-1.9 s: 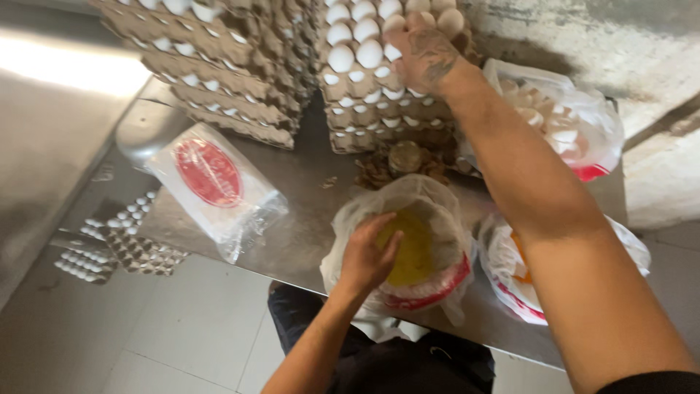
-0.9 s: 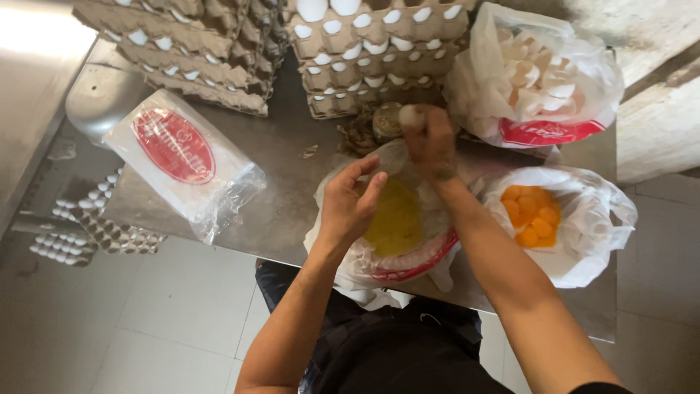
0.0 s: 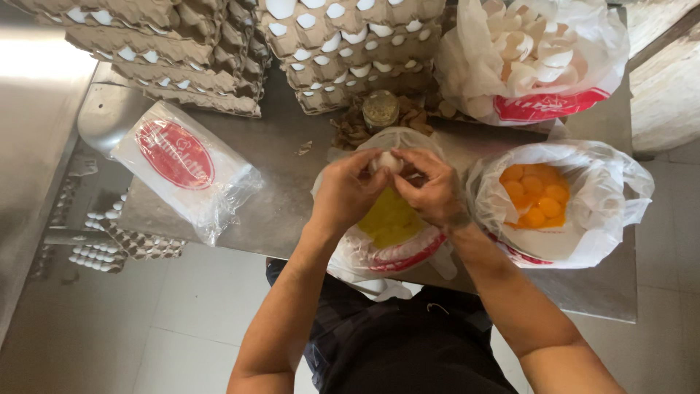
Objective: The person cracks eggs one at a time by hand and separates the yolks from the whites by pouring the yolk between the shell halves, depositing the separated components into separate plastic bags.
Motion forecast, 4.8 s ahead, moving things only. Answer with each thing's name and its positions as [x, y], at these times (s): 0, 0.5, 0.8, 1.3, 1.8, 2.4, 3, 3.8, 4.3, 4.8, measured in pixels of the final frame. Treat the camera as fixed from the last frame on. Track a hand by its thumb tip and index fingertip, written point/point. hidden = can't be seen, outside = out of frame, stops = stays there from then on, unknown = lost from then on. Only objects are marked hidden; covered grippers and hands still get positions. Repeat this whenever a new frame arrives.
white egg: [387, 163] [386, 161] [390, 164] [377, 172] [376, 173] [376, 174] [381, 156] [374, 153] [529, 187] [498, 151]
left hand: [388, 172]/[380, 153] [376, 154]/[373, 146] [346, 154]/[351, 146] [369, 184]/[369, 164] [355, 187]/[349, 165] [357, 184]/[353, 165] [390, 213]/[347, 166] [381, 206]/[334, 155] [333, 183]/[325, 165] [481, 169]/[463, 139]
right hand: [391, 177]/[391, 151] [396, 176]/[395, 152] [399, 178]/[401, 153] [392, 184]/[385, 159] [388, 188]/[390, 159] [387, 187]/[390, 159] [394, 167]/[392, 137] [387, 165]/[386, 135] [532, 199]/[542, 175] [507, 161]/[516, 141]

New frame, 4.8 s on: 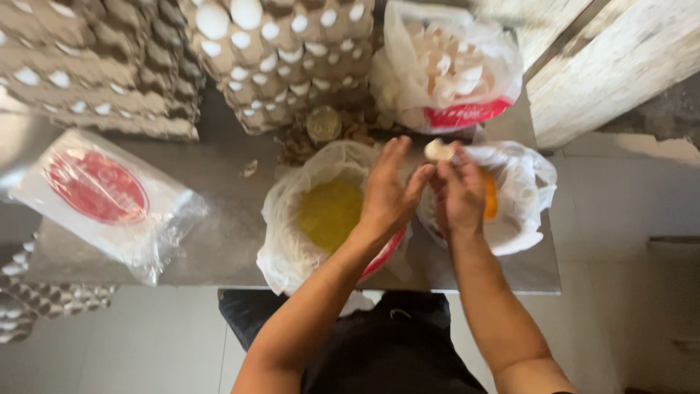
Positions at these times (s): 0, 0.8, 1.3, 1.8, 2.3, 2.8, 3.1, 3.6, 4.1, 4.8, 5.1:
white egg: hidden outside outside outside outside outside outside [363, 51] [345, 108] [340, 173] [334, 179]
left hand: [426, 169]/[407, 142] [424, 35]/[415, 57] [404, 11]/[398, 23] [409, 34]/[400, 46] [398, 39]/[392, 43] [332, 105]/[324, 87] [257, 222]/[242, 214] [257, 243]/[238, 231] [252, 245]/[236, 233] [329, 185]/[323, 163] [331, 187]/[322, 171]
right hand: [448, 160]/[455, 141] [499, 57]/[506, 65] [522, 43]/[518, 45] [500, 40]/[503, 53] [517, 59]/[516, 80] [500, 27]/[521, 7] outside [340, 60]/[349, 39] [327, 116]/[336, 97] [335, 193]/[331, 160] [336, 192]/[332, 166]

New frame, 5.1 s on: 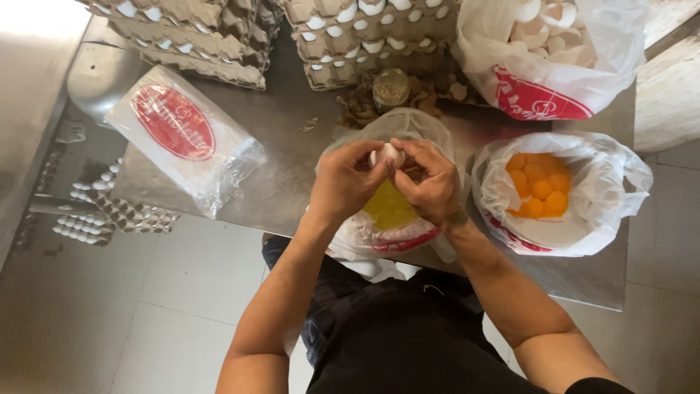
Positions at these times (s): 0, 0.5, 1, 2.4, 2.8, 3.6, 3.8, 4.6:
white egg: [387, 158] [388, 160] [398, 154] [391, 161] [397, 159] [411, 131] [413, 122] [420, 119]
left hand: [390, 163]/[383, 146] [393, 156]/[388, 146] [351, 138]/[358, 130] [360, 163]/[366, 152] [355, 161]/[352, 146] [392, 191]/[365, 132] [396, 200]/[368, 142] [391, 183]/[348, 130]
right hand: [393, 169]/[393, 143] [399, 169]/[396, 146] [404, 168]/[406, 140] [393, 177]/[391, 155] [394, 175]/[397, 148] [397, 150]/[400, 120] [393, 143]/[406, 115] [400, 144]/[411, 117]

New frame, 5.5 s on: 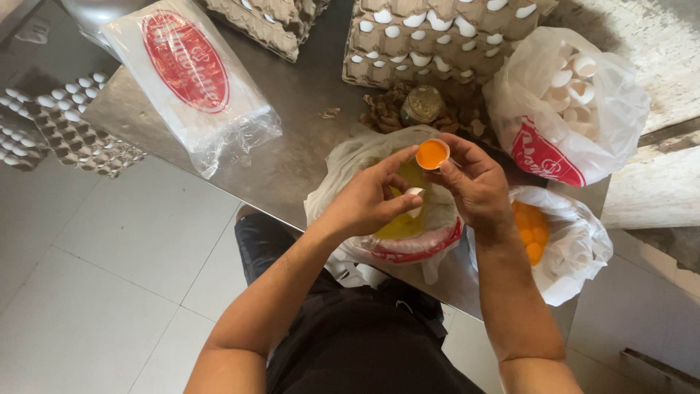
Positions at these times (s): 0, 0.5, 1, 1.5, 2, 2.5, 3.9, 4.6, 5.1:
white egg: [432, 154] [440, 150] [540, 215] [665, 142] hidden hidden hidden hidden hidden
white egg: hidden hidden hidden hidden outside [459, 71] [433, 160] [433, 159] [421, 162]
left hand: [419, 203]/[417, 147] [406, 176]/[395, 144] [388, 176]/[377, 151] [321, 182]/[314, 165] [324, 184]/[314, 164] [319, 184]/[311, 166] [437, 166]/[434, 149] [400, 149]/[404, 138] [405, 167]/[407, 151]
right hand: [445, 163]/[441, 139] [449, 163]/[452, 138] [540, 228]/[555, 209] [643, 157]/[677, 147] outside [452, 75]/[469, 51] [429, 173]/[435, 150] [442, 176]/[448, 150] [432, 178]/[442, 148]

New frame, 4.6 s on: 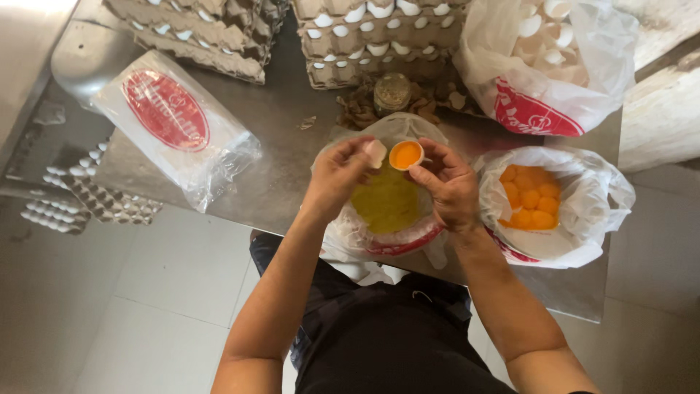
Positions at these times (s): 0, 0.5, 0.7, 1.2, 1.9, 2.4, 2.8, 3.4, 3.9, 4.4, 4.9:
white egg: [404, 155] [388, 162] [384, 162] [403, 157] [409, 140] [406, 145] [405, 147] [557, 202] [527, 117] [539, 31] hidden
left hand: [368, 152]/[373, 140] [375, 170]/[378, 152] [371, 167]/[375, 151] [369, 172]/[363, 149] [415, 208]/[371, 148] [393, 188]/[370, 130] [390, 189]/[378, 130] [396, 171]/[392, 151] [525, 143]/[512, 92] [332, 174]/[315, 155] [315, 201]/[298, 181]
right hand: [415, 170]/[418, 142] [400, 176]/[402, 145] [410, 171]/[411, 144] [416, 168]/[418, 142] [420, 153]/[426, 124] [420, 154]/[418, 128] [420, 155]/[418, 128] [537, 213]/[557, 188] [544, 135]/[546, 114] [520, 43]/[538, 24] outside

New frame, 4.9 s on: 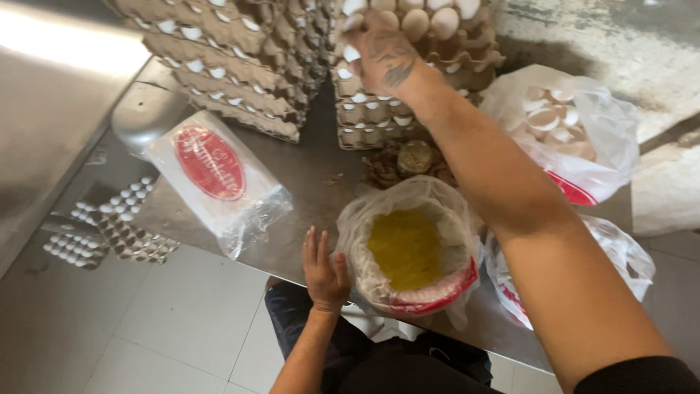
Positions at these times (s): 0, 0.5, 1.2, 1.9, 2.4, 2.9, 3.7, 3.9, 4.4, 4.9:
white egg: [353, 49] [438, 153] [438, 158] [441, 218] [431, 234] [425, 220] [419, 221] [416, 224] [417, 223] [399, 209]
left hand: [338, 253]/[323, 232] [338, 254]/[326, 234] [333, 246]/[322, 228] [438, 229]/[432, 213] [435, 235]/[433, 224] [418, 206]/[416, 200] [409, 232]/[407, 210] [408, 231]/[408, 209] [404, 233]/[399, 214] [392, 209]/[392, 193]
right hand: [354, 56]/[346, 25] [434, 154]/[445, 135] [438, 164]/[450, 149] [441, 234]/[445, 209] [438, 236]/[431, 219] [436, 234]/[435, 212] [432, 235]/[439, 210] [436, 234]/[444, 213] [426, 238]/[434, 213] [456, 243]/[481, 223]

